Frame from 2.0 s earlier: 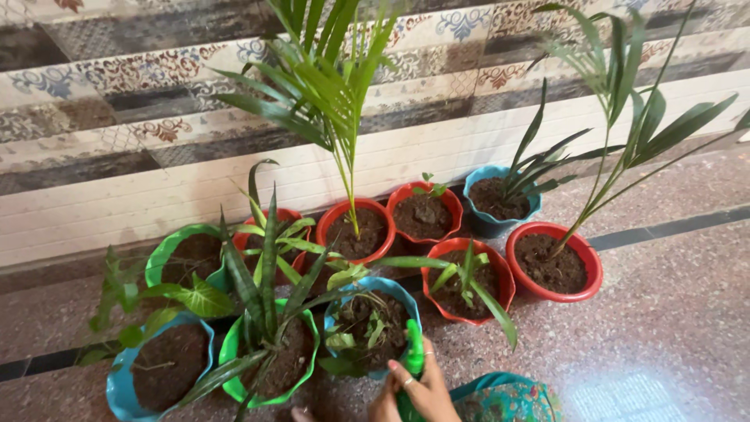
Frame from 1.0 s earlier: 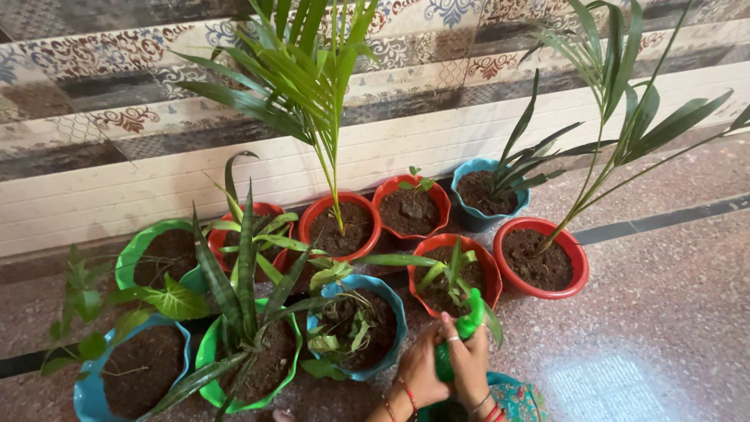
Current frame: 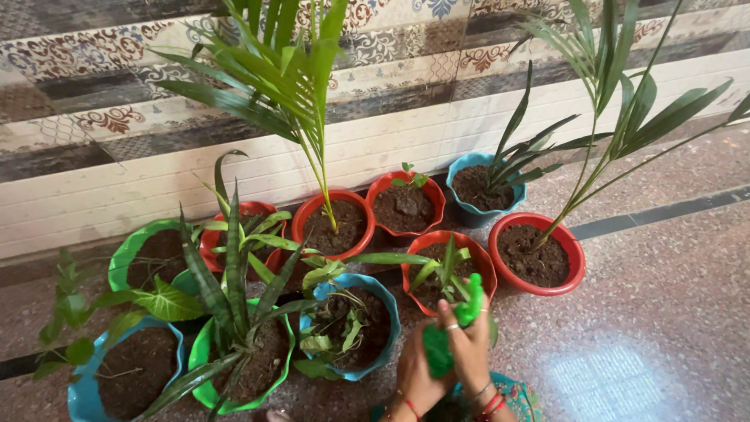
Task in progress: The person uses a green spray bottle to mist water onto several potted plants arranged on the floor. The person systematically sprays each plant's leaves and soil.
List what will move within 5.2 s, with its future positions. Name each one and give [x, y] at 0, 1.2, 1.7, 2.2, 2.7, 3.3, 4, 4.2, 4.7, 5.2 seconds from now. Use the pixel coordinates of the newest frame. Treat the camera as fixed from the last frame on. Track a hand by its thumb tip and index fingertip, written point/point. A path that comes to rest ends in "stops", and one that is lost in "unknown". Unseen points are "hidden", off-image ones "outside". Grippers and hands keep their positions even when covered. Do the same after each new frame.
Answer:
green spray bottle: [448, 334] [459, 327] [438, 336] [425, 340] [422, 337] [418, 338] [399, 339] [401, 343] [381, 354] [350, 365]
blue pot with wilted leafy plant: [349, 326] [347, 324] [353, 314] [351, 316] [355, 316] [353, 315] [330, 340] stops
left hand: [464, 363]/[436, 319] [368, 354]/[381, 349] [394, 319]/[420, 318] [369, 332]/[383, 322] [332, 357]/[337, 358] [348, 341]/[355, 337] [265, 374]/[268, 368] [264, 369]/[269, 358] [348, 375]/[332, 351] [373, 395]/[343, 329]
right hand: [441, 306]/[465, 279] [456, 302]/[478, 276] [415, 321]/[427, 282] [411, 310]/[423, 278] [410, 307]/[423, 276] [404, 309]/[418, 279] [386, 308]/[401, 277] [386, 313]/[401, 281] [364, 322]/[376, 286] [324, 360]/[341, 295]

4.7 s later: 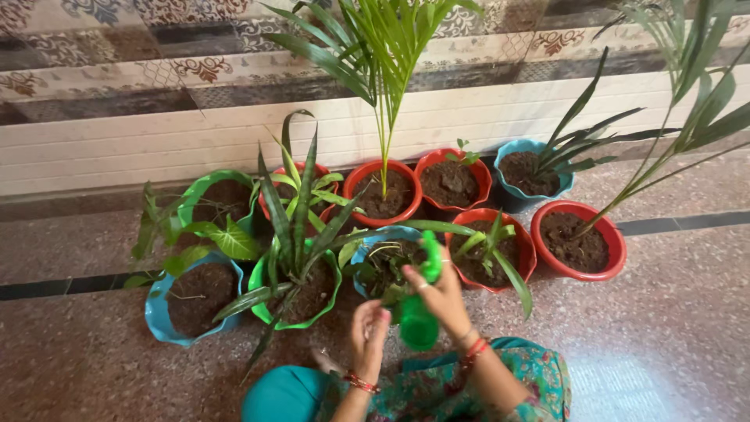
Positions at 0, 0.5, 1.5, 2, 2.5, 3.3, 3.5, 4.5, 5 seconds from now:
green spray bottle: [421, 300] [393, 306] [435, 289] [395, 217] [394, 230] [419, 319] [426, 331] [394, 240] [391, 241]
left hand: [384, 320]/[368, 300] [410, 335]/[386, 276] [447, 315]/[416, 247] [407, 226]/[388, 192] [406, 233]/[389, 198] [408, 313]/[392, 276] [364, 277]/[380, 275] [414, 255]/[389, 215] [408, 253]/[395, 225]
right hand: [408, 270]/[421, 240] [372, 298]/[391, 242] [423, 265]/[445, 224] [383, 187]/[398, 157] [379, 193]/[395, 164] [411, 286]/[428, 244] [421, 294]/[438, 256] [380, 214]/[400, 176] [374, 215]/[390, 179]

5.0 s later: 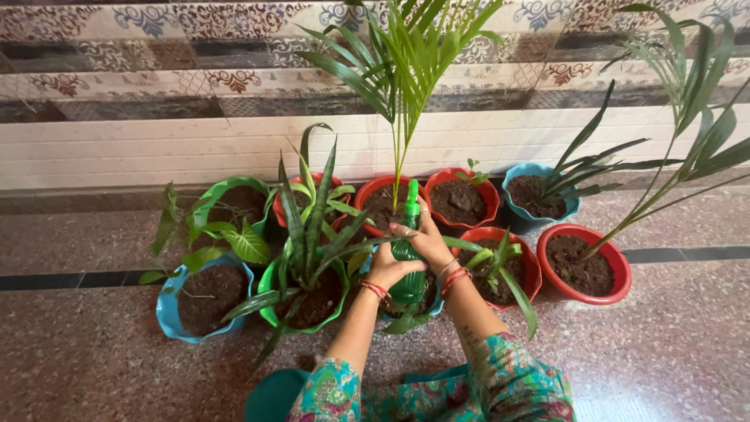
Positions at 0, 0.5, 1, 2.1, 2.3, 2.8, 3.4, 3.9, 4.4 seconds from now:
green spray bottle: [408, 252] [408, 256] [409, 358] [390, 362] [387, 362] [389, 356] [355, 344] [313, 344] [351, 336]
left hand: [424, 265]/[412, 237] [424, 271]/[408, 240] [426, 379]/[407, 325] [408, 384]/[385, 339] [408, 383]/[385, 340] [408, 372]/[382, 329] [372, 354]/[340, 321] [335, 347]/[304, 326] [372, 341]/[335, 316]
right hand: [393, 226]/[410, 193] [397, 232]/[415, 196] [395, 328]/[418, 290] [370, 337]/[392, 298] [368, 339]/[389, 299] [367, 327]/[385, 287] [325, 326]/[338, 280] [281, 332]/[287, 282] [322, 321]/[329, 276]

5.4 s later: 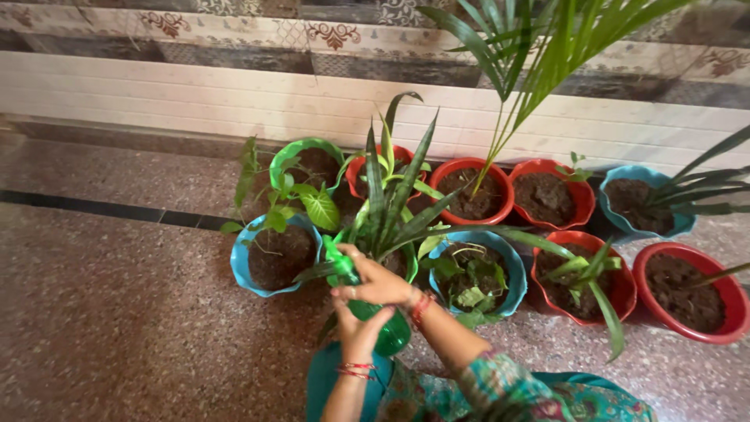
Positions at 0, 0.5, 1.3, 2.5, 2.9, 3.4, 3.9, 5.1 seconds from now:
green spray bottle: [366, 301] [330, 266] [305, 296] [322, 222] [327, 218] [329, 216] [382, 199] [464, 203]
left hand: [388, 306]/[351, 285] [349, 271]/[317, 248] [321, 310]/[296, 277] [330, 225]/[314, 202] [334, 222]/[319, 200] [333, 220]/[321, 198] [413, 238]/[361, 193] [490, 215]/[476, 206]
right hand: [338, 295]/[333, 246] [303, 249]/[309, 212] [279, 280]/[296, 236] [307, 199]/[322, 164] [312, 195]/[324, 163] [314, 190]/[335, 160] [362, 202]/[386, 140] [445, 194]/[431, 160]

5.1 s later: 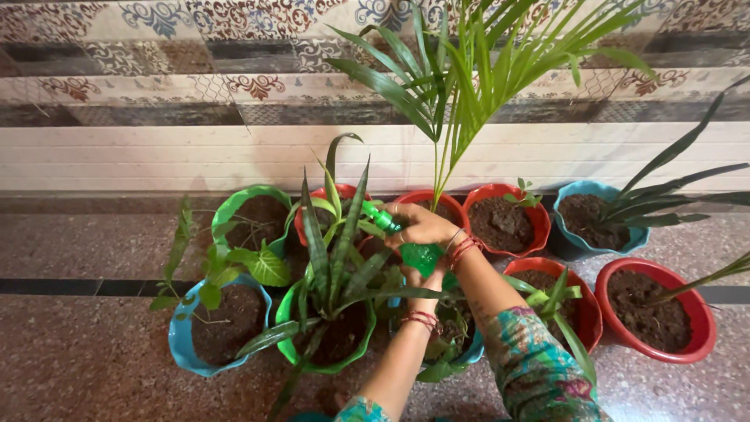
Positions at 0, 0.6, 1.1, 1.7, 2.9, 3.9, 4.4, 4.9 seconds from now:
green spray bottle: [416, 246] [419, 244] [416, 241] [431, 259] [459, 256] [441, 257] [517, 296] [535, 373]
left hand: [446, 254]/[431, 245] [447, 251]/[433, 237] [442, 245]/[425, 231] [461, 272]/[443, 250] [469, 291]/[439, 267] [463, 292]/[425, 266] [539, 342]/[502, 291] [477, 299]/[479, 294]
right hand: [392, 243]/[375, 208] [394, 239]/[376, 218] [393, 236]/[372, 207] [410, 248]/[397, 211] [454, 236]/[478, 210] [431, 238]/[447, 203] [505, 278]/[535, 237] [524, 342]/[558, 306]

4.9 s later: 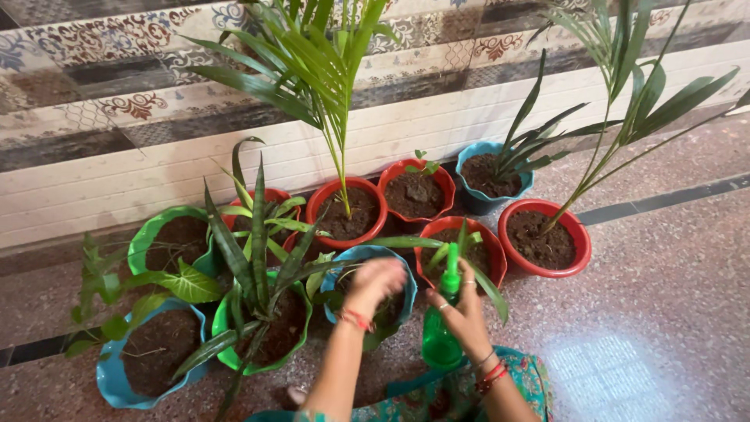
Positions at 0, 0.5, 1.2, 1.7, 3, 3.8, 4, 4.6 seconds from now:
left hand: [396, 269]/[398, 264] [334, 239]/[324, 239] [322, 229]/[317, 234] [316, 229]/[315, 237] [415, 217]/[412, 218] [364, 214]/[360, 223] [357, 215]/[350, 225] [346, 221]/[321, 230]
right hand: [430, 294]/[454, 257] [438, 303]/[461, 265] [435, 316]/[455, 276] [434, 311]/[454, 275] [436, 314]/[459, 278] [434, 316]/[457, 281] [434, 315]/[456, 280] [429, 314]/[451, 279]

